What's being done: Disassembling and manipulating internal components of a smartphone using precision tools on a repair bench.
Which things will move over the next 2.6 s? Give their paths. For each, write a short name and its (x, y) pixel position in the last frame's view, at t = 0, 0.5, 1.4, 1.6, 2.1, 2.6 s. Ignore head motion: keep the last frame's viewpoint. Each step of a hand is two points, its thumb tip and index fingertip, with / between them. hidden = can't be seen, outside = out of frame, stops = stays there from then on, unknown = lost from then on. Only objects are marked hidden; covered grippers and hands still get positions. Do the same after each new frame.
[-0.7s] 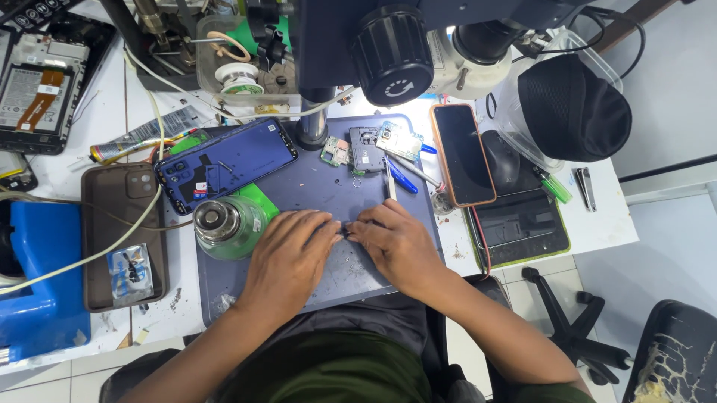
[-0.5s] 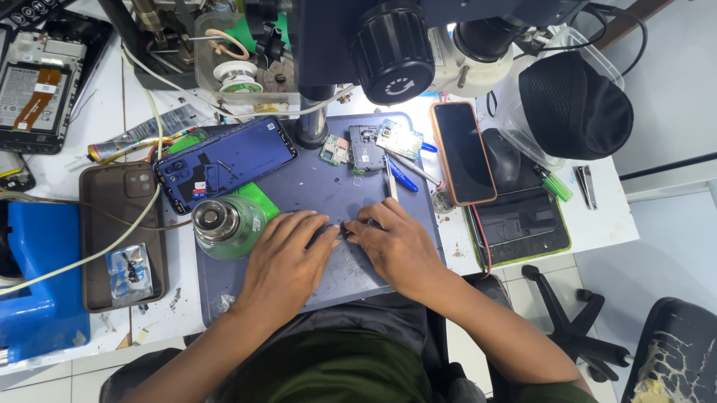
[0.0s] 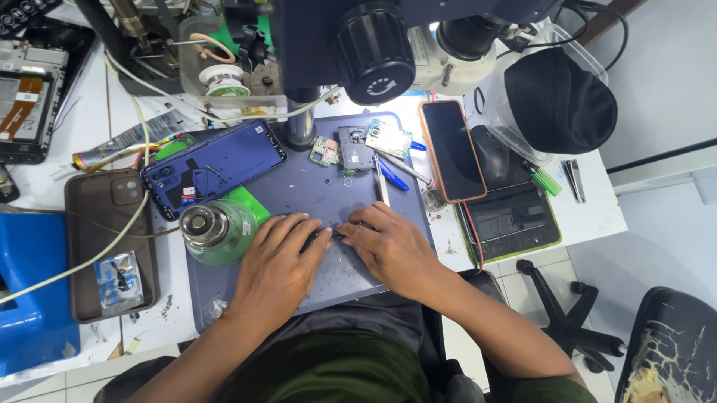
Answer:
slim metal precision knife: (383, 190) (386, 194) (413, 231) (413, 250) (411, 240) (408, 244)
left hand: (327, 243)/(329, 235) (328, 248)/(334, 239) (331, 252)/(331, 242) (342, 256)/(333, 241) stops
right hand: (345, 237)/(338, 229) (379, 202)/(387, 186) (369, 239)/(370, 223) (363, 251)/(363, 247) (360, 242)/(363, 237) (359, 241)/(362, 236)

